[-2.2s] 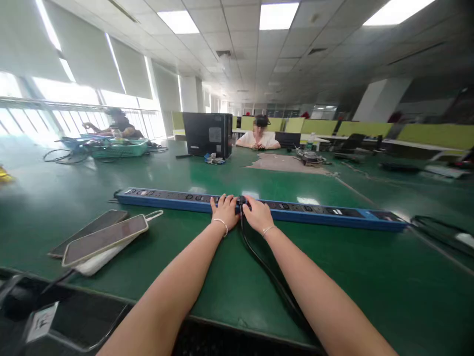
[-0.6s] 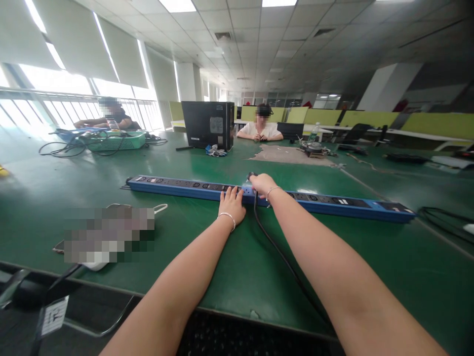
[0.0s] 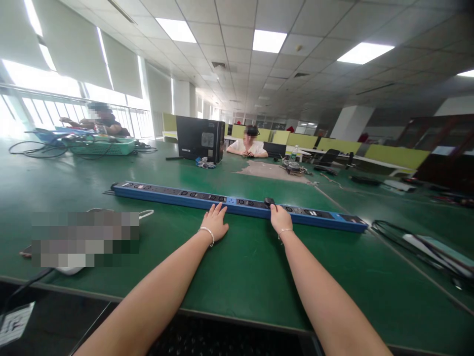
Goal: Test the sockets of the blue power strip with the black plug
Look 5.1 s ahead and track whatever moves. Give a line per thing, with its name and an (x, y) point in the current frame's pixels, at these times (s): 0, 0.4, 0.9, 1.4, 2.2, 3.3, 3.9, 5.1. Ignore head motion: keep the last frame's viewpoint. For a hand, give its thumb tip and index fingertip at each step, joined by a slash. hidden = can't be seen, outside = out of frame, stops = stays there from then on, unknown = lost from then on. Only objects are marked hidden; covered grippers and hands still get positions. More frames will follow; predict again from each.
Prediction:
black plug with thick cable: (269, 202) (276, 201) (279, 202) (289, 213) (313, 220) (306, 221) (307, 221) hidden
left hand: (227, 225)/(227, 207) (239, 213)/(236, 198) (254, 216)/(245, 203) (254, 223)/(244, 208) (240, 226)/(242, 212) (238, 230)/(242, 213) (239, 230)/(242, 213) (239, 223)/(244, 212)
right hand: (272, 205)/(270, 210) (279, 202)/(276, 208) (283, 205)/(282, 213) (294, 216)/(293, 224) (316, 224)/(313, 228) (310, 224)/(311, 220) (310, 224)/(308, 227) unknown

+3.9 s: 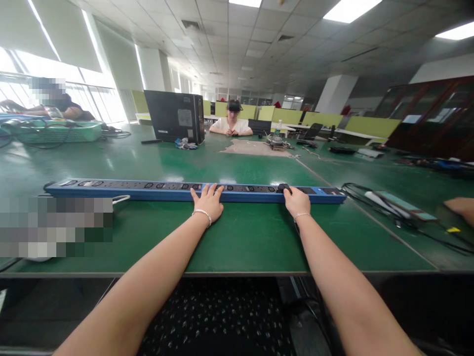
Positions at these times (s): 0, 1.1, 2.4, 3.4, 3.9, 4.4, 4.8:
black plug with thick cable: (284, 188) hidden (317, 187) (307, 183) (334, 173) (319, 184) (317, 185)
left hand: (220, 203)/(223, 187) (220, 197)/(225, 186) (224, 198)/(225, 186) (234, 188)/(229, 178) stops

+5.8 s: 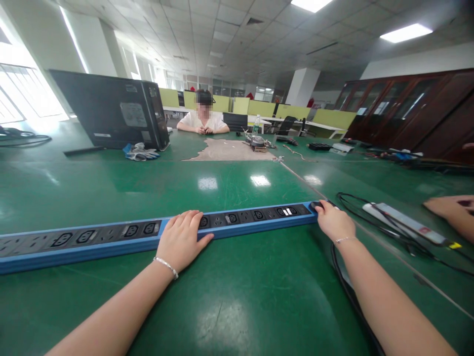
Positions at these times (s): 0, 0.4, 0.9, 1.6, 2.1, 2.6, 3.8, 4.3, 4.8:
black plug with thick cable: (316, 206) (319, 205) (310, 205) (307, 205) (306, 205) (305, 207) hidden (274, 209) (273, 209)
right hand: (318, 207)/(320, 202) (322, 205)/(325, 205) (315, 205)/(313, 209) (311, 204)/(312, 207) (310, 204)/(312, 207) (306, 207)/(309, 207) unknown

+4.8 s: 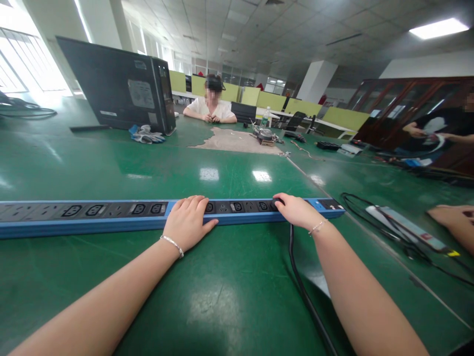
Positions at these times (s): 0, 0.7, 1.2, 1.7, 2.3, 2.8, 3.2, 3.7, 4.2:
black plug with thick cable: (278, 202) (276, 203) (276, 193) (228, 204) (223, 204) (224, 207) (231, 205) stops
left hand: (215, 219)/(209, 201) (215, 220)/(210, 201) (216, 220)/(211, 202) (215, 221)/(210, 202) (214, 220)/(210, 202) (214, 220)/(212, 196) (225, 222)/(233, 203) (227, 211)/(233, 202) (226, 211)/(232, 204)
right hand: (276, 202)/(273, 199) (274, 204)/(272, 196) (278, 191)/(270, 182) (225, 199)/(223, 196) (221, 202)/(220, 201) (232, 197)/(228, 196) (239, 207)/(236, 198) stops

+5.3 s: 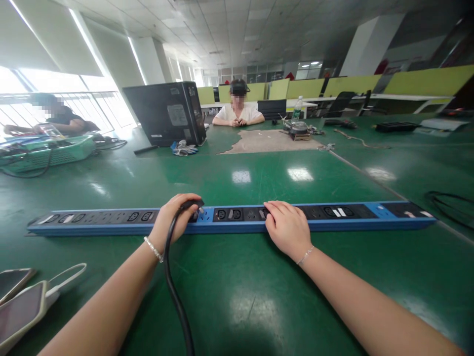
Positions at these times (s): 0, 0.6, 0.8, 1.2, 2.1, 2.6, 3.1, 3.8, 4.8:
black plug with thick cable: (197, 203) (202, 208) (202, 210) (204, 214) (205, 218) (155, 200) (153, 210) (159, 217) (127, 204)
left hand: (195, 206)/(199, 200) (202, 210)/(207, 206) (202, 211)/(208, 209) (206, 216)/(211, 212) (206, 221)/(211, 214) (156, 203)/(156, 196) (152, 213)/(155, 204) (158, 221)/(165, 210) (134, 211)/(133, 201)

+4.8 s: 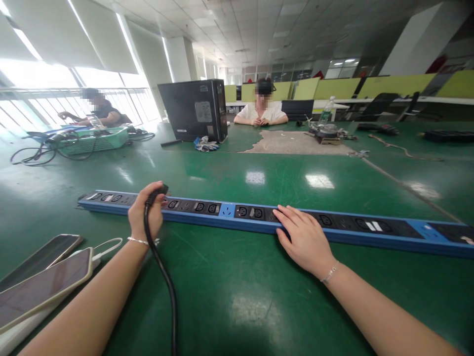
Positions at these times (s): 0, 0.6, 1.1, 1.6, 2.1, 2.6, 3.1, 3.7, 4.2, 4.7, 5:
black plug with thick cable: (161, 190) (190, 195) (213, 199) (221, 202) (224, 205) (225, 207) (227, 208) (223, 209) (222, 214) (226, 209) (226, 209)

